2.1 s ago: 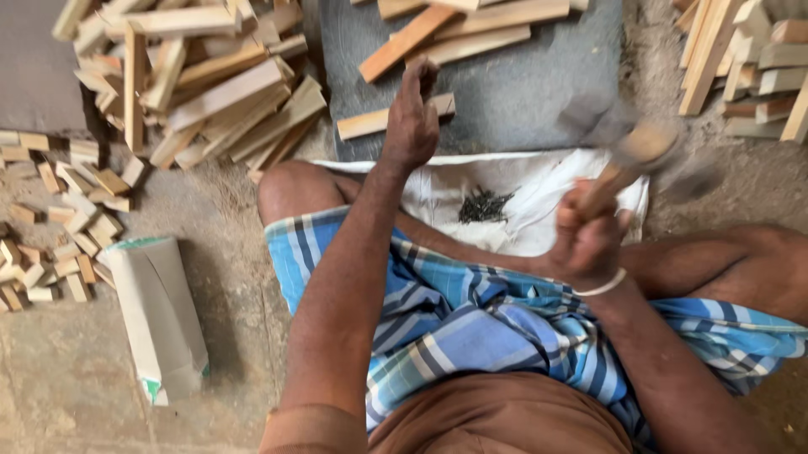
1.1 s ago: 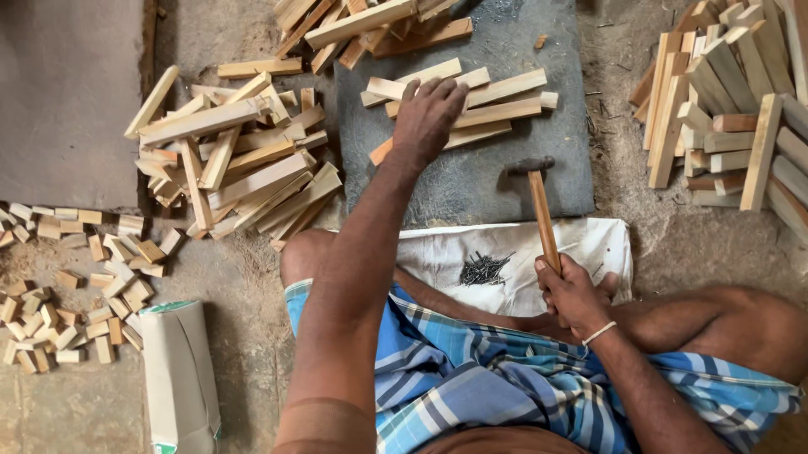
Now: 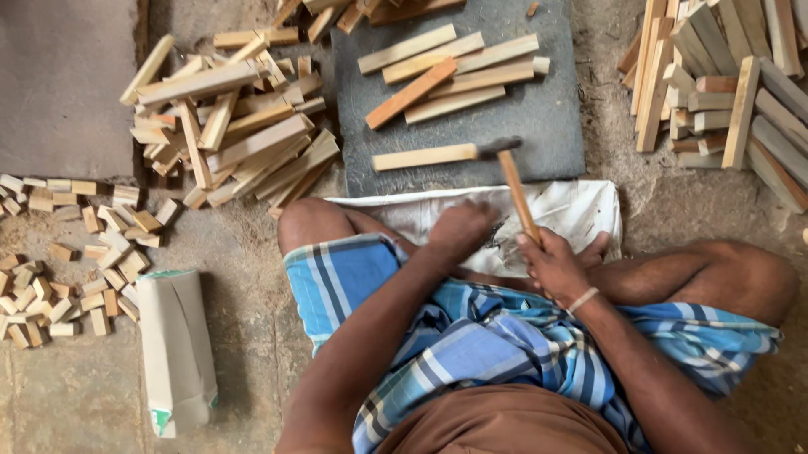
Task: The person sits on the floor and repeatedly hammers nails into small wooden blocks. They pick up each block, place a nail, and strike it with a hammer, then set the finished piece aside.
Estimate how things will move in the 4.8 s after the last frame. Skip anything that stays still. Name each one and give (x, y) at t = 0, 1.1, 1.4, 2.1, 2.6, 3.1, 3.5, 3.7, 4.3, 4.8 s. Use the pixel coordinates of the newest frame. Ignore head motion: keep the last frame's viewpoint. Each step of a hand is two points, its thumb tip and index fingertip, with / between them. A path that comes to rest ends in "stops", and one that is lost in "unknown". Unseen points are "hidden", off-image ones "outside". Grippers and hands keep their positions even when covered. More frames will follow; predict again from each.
hammer with wooden handle: (515, 192) (513, 198) (512, 188) (561, 202) (537, 181) (500, 192) (519, 185) stops
pale cream wooden block: (424, 158) (395, 162) (396, 165) (400, 166) (413, 134) (395, 163) stops
left hand: (477, 223)/(481, 215) (443, 148)/(444, 130) (443, 152)/(445, 138) (433, 159)/(433, 127) (402, 111)/(387, 97) (478, 236)/(488, 227) (486, 240)/(493, 233) (482, 245)/(489, 240) (437, 160)/(440, 153) (436, 151)/(433, 138)
right hand: (518, 237)/(520, 247) (512, 235)/(509, 243) (517, 234)/(522, 239) (535, 242)/(548, 220) (537, 228)/(538, 239) (515, 238)/(515, 246) (522, 230)/(524, 242) (520, 230)/(523, 242) (517, 232)/(516, 240) (517, 235)/(524, 238)

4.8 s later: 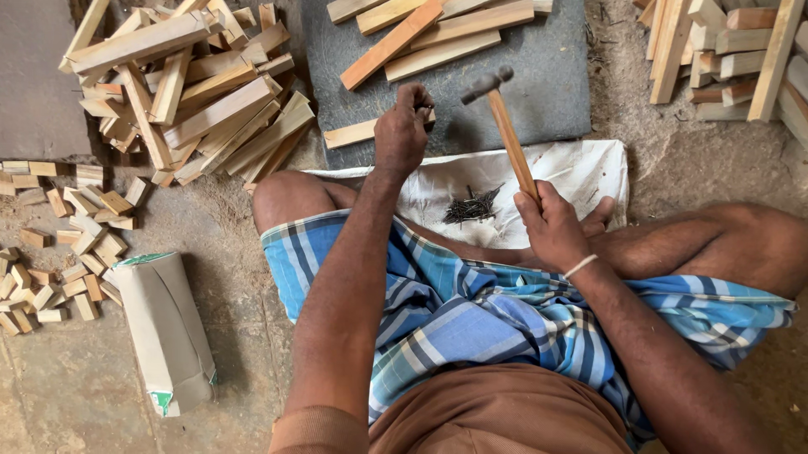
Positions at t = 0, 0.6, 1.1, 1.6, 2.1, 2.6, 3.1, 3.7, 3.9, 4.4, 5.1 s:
hammer with wooden handle: (510, 141) (548, 135) (534, 130) (539, 134) (532, 139) (512, 144) (507, 143) (509, 146) (507, 134) (546, 135) (534, 136)
pale cream wooden block: (376, 129) (376, 128) (312, 125) outside stops
orange wooden block: (391, 44) (391, 44) (391, 44) (395, 36) (390, 115) (390, 115) (390, 115) (383, 120) (384, 120) (386, 120) (401, 111)
left hand: (426, 107)/(421, 93) (417, 108)/(415, 80) (375, 103)/(389, 86) (384, 68)/(372, 36) (429, 145)/(428, 136) (480, 204)/(487, 198) (459, 169)/(471, 157) (433, 107)/(429, 86) (437, 109)/(433, 97) (427, 110)/(423, 80) (371, 97)/(338, 81)
right hand: (515, 196)/(523, 198) (536, 203)/(557, 180) (544, 184)/(541, 192) (534, 188)/(533, 198) (532, 191)/(533, 208) (514, 192)/(518, 205) (511, 195)/(513, 204) (510, 195)/(514, 209) (520, 199)/(531, 193) (545, 205)/(562, 191) (536, 186)/(537, 202)

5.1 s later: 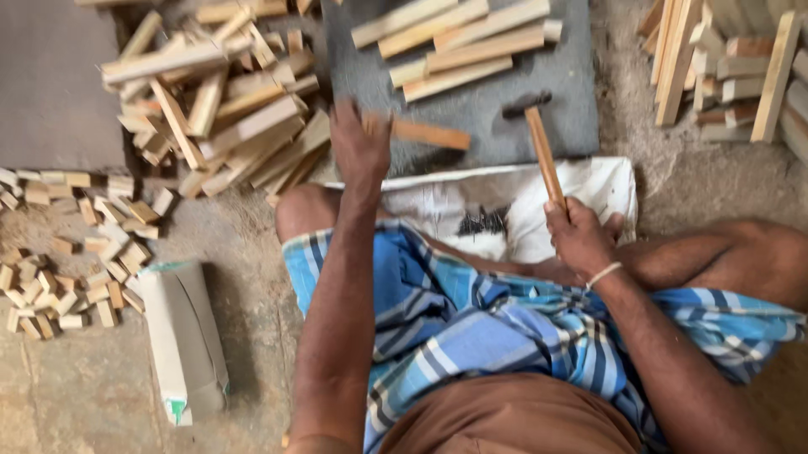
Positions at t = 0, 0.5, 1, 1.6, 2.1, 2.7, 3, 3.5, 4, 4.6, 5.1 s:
hammer with wooden handle: (544, 156) (503, 165) (518, 166) (520, 161) (512, 158) (525, 156) (543, 153) (551, 160) (547, 153) (530, 170) (512, 168)
orange wooden block: (418, 131) (402, 147) (402, 147) (402, 149) (401, 149) (407, 149) (386, 152) (173, 70) stops
tan wooden block: (485, 49) (485, 49) (485, 49) (485, 49) (485, 49) (485, 49) (485, 49) (485, 49) (468, 111) (409, 143) (409, 143)
left hand: (389, 118)/(358, 103) (492, 229)/(498, 227) (453, 167)/(459, 158) (452, 146)/(450, 119) (451, 147)/(447, 117) (459, 155)/(449, 119) (426, 145)/(438, 125) (427, 75)/(433, 52) (446, 153)/(453, 147) (476, 199)/(484, 190) (495, 218)/(499, 213)
right hand: (547, 204)/(547, 220) (519, 214)/(521, 226) (523, 213)/(526, 225) (530, 214)/(538, 221) (537, 220)/(550, 205) (543, 219)/(560, 211) (555, 214)/(561, 218) (549, 213)/(544, 222) (545, 206)/(542, 211) (537, 215)/(538, 233) (519, 215)/(525, 227)

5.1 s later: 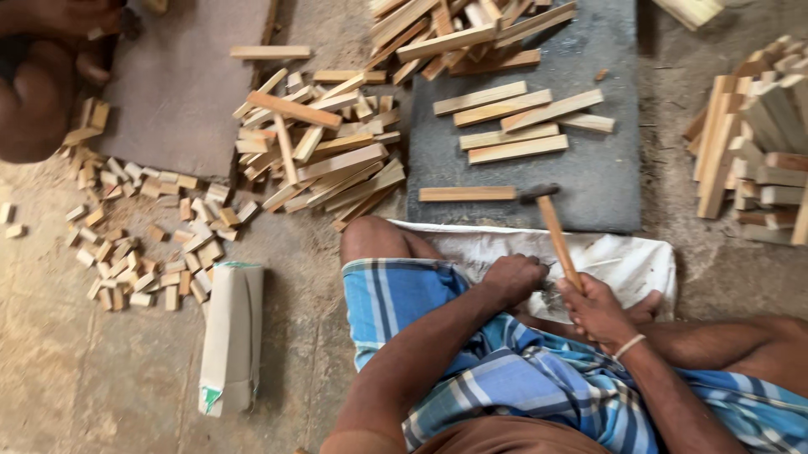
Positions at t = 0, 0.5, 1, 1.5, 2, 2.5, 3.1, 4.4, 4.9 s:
left hand: (534, 282)/(538, 278) (527, 272)/(537, 261) (490, 227)/(500, 215) (494, 197)/(495, 183) (505, 199)/(501, 179) (506, 201)/(502, 182) (509, 204)/(515, 175) unknown
right hand: (559, 282)/(564, 295) (562, 277)/(565, 289) (561, 279)/(562, 291) (562, 281)/(561, 291) (572, 279)/(573, 293) (575, 280)/(592, 273) (575, 285)/(588, 288) (565, 253)/(563, 266) unknown

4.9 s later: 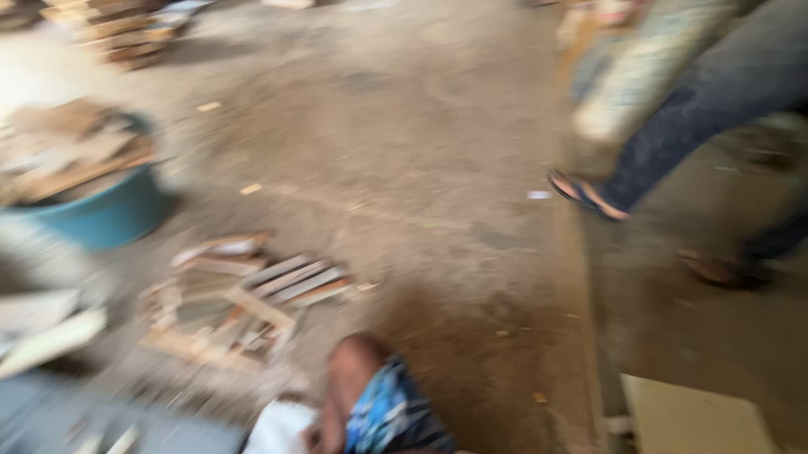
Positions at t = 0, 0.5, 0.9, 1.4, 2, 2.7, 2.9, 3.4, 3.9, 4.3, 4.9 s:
hammer with wooden handle: hidden outside outside outside outside outside (250, 452) (244, 451) (239, 453) outside outside

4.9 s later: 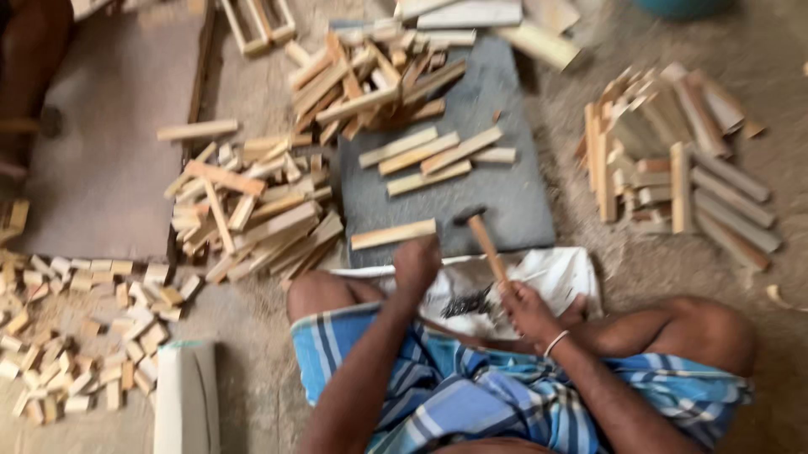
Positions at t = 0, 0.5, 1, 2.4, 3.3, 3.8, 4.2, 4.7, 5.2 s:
hammer with wooden handle: (489, 250) (496, 252) (475, 249) (502, 278) (501, 255) (501, 256) (501, 256) (482, 253) (478, 257)
left hand: (437, 244)/(435, 245) (429, 229)/(428, 210) (438, 235)/(429, 213) (455, 291)/(455, 284) (449, 279)/(454, 276) (428, 227)/(428, 213) (434, 228)/(432, 215) (435, 229)/(436, 219) (426, 231)/(425, 209)
right hand: (501, 289)/(500, 298) (507, 290)/(500, 297) (499, 292)/(511, 276) (518, 319)/(524, 335) (507, 297)/(512, 304) (504, 298)/(510, 307) (506, 298)/(514, 309) (508, 301)/(522, 293) (512, 300)/(521, 283)

